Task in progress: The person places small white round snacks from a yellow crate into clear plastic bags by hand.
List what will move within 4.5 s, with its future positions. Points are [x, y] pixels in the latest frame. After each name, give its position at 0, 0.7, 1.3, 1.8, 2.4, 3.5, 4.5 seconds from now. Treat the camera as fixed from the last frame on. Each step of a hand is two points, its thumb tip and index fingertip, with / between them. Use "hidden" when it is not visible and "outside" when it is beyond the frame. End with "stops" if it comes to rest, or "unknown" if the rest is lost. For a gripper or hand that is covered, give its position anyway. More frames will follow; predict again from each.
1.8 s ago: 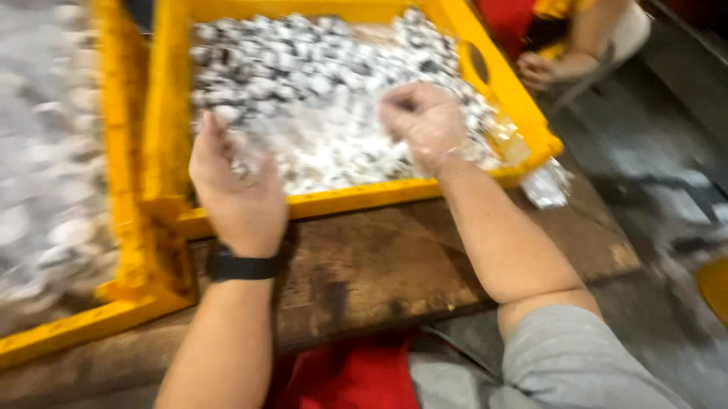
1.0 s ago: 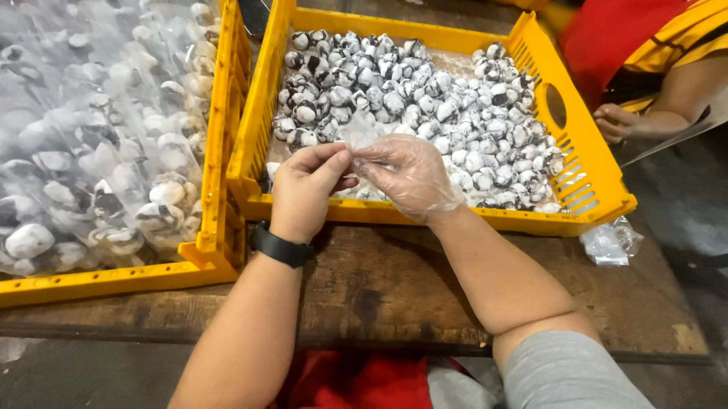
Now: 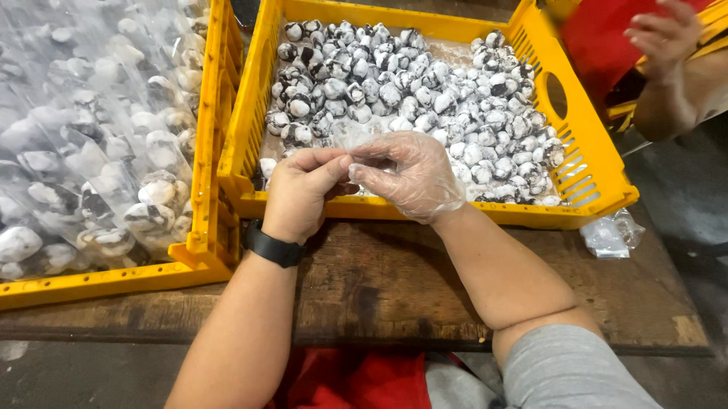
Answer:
clear plastic bag: [353, 136] [354, 140] [351, 140] [343, 143] [341, 137] [351, 115] [376, 83]
left hand: [342, 159]/[347, 155] [346, 161]/[350, 159] [350, 164]/[353, 166] [348, 173]/[351, 172] [352, 179]/[347, 179] [315, 143]/[307, 143] [378, 143]/[395, 104]
right hand: [356, 174]/[353, 158] [363, 168]/[358, 157] [368, 165]/[362, 160] [360, 182]/[350, 155] [357, 181]/[347, 171] [391, 127]/[399, 141] [383, 130]/[374, 99]

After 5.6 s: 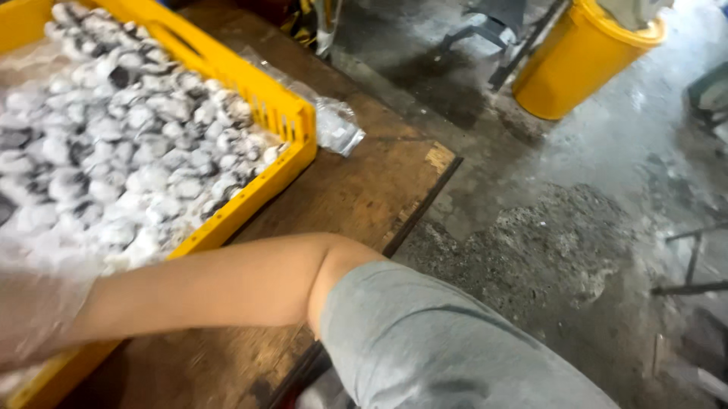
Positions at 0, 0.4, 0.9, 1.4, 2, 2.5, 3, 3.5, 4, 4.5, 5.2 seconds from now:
left hand: [83, 264]/[70, 263] [6, 333]/outside [61, 318]/[47, 341] [158, 319]/[145, 328] outside outside outside outside outside outside outside
right hand: outside outside outside outside outside outside outside outside/[7, 353] outside [77, 95]/[89, 76] outside

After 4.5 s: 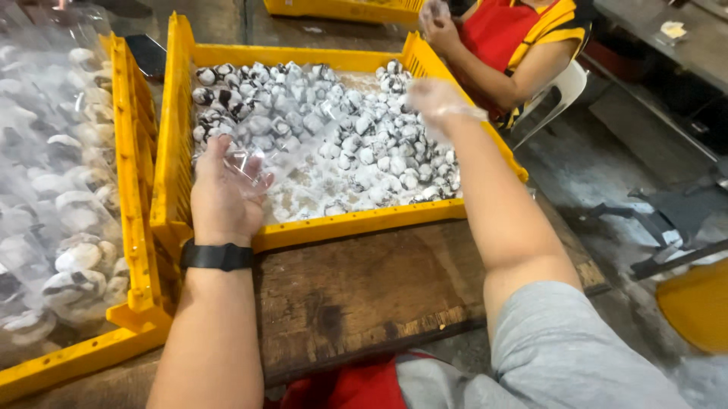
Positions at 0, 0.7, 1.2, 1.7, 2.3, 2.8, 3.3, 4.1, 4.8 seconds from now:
clear plastic bag: [271, 145] [269, 104] [225, 119] [195, 111] [210, 102] [219, 99] [224, 101] [206, 124] [220, 119]
handful of white round snacks: hidden [402, 73] [226, 166] [192, 162] [194, 157] [201, 162] [202, 158] hidden hidden
handful of white round snacks: hidden hidden hidden hidden hidden [393, 138] outside [197, 126] hidden
left hand: [214, 142]/[229, 140] [189, 140]/[225, 124] [165, 148]/[214, 126] [136, 159]/[175, 125] [137, 152]/[179, 129] [136, 153]/[182, 129] [143, 151]/[188, 129] [141, 160]/[190, 124] [147, 159]/[187, 128]
right hand: [405, 102]/[409, 96] [396, 90]/[395, 65] [284, 61]/[295, 51] [373, 144]/[377, 129] [396, 175]/[400, 157] [384, 156]/[393, 128] outside [367, 145]/[357, 128] [352, 103]/[359, 83]

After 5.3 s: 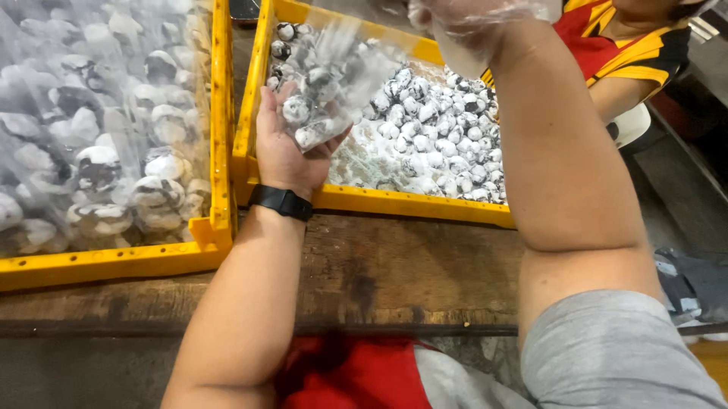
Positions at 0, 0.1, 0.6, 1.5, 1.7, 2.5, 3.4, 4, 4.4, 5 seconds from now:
clear plastic bag: [332, 77] [322, 74] [311, 77] [322, 72] [323, 71] [317, 61] [343, 67] [340, 64] [346, 71] [346, 70]
handful of white round snacks: [336, 48] [320, 97] hidden hidden hidden hidden hidden hidden hidden hidden
handful of white round snacks: hidden hidden hidden [409, 159] [422, 136] hidden hidden hidden hidden hidden
handful of white round snacks: hidden hidden hidden hidden hidden hidden hidden hidden [453, 181] outside
left hand: [259, 87]/[301, 71] [253, 90]/[302, 67] [252, 99]/[299, 75] [252, 92]/[299, 67] [250, 91]/[295, 69] [259, 93]/[295, 68] [270, 84]/[308, 72] [273, 86]/[298, 64] [278, 88]/[302, 69] [278, 92]/[300, 68]
right hand: [431, 21]/outside [439, 18]/outside [438, 156]/[441, 140] [407, 179]/[405, 148] [418, 158]/[413, 125] [434, 85]/[438, 48] [454, 201]/[461, 180] [466, 176]/[460, 162] [447, 201]/[445, 183] outside

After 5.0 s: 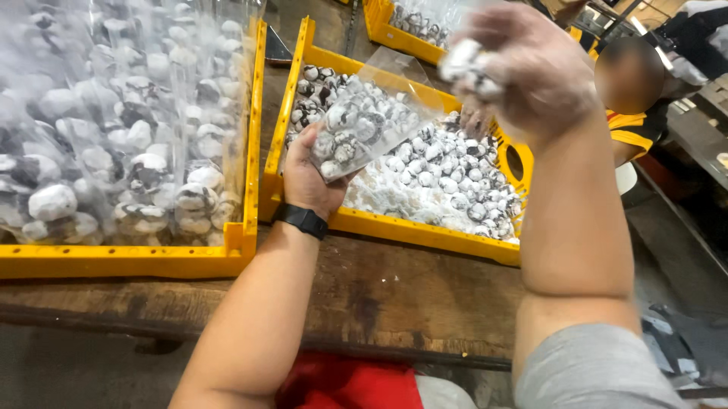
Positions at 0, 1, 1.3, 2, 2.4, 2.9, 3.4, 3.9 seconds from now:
clear plastic bag: [366, 116] [344, 120] [362, 121] [623, 162] [584, 181] [611, 183] stops
clear plastic bag: hidden hidden hidden hidden hidden hidden [547, 259] [573, 261]
left hand: [310, 131]/[329, 113] [299, 134]/[334, 111] [288, 132]/[340, 110] [292, 132]/[322, 126] [298, 129]/[325, 126] [294, 135]/[319, 126] [292, 140]/[308, 125] [296, 138]/[314, 124]
right hand: [487, 68]/[471, 45] [392, 88]/[390, 71] [409, 67]/[401, 71] [640, 129]/[644, 122] [560, 171]/[565, 172] [594, 218]/[599, 218] [537, 275]/[545, 260] [594, 256]/[597, 253]

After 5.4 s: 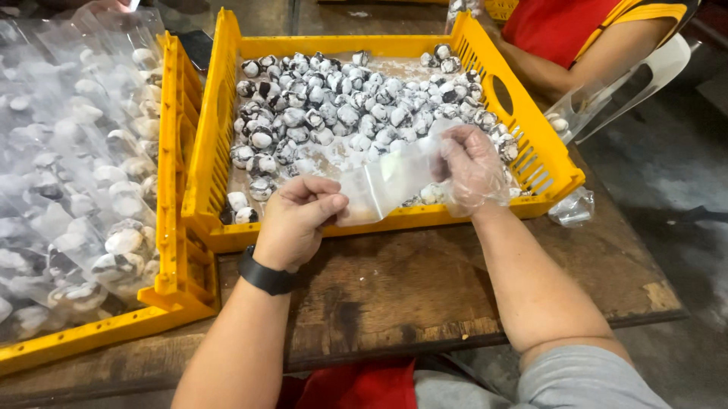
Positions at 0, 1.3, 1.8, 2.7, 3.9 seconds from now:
clear plastic bag: [389, 182] [360, 188] [358, 198] [351, 224] [249, 137]
left hand: [337, 198]/[335, 189] [302, 183]/[298, 202] [303, 180]/[304, 164] [310, 184]/[299, 174] [283, 174]/[276, 167]
right hand: [446, 143]/[445, 139] [425, 164]/[426, 149] [431, 158]/[432, 143] [465, 200]/[457, 164] [305, 186]/[294, 164]

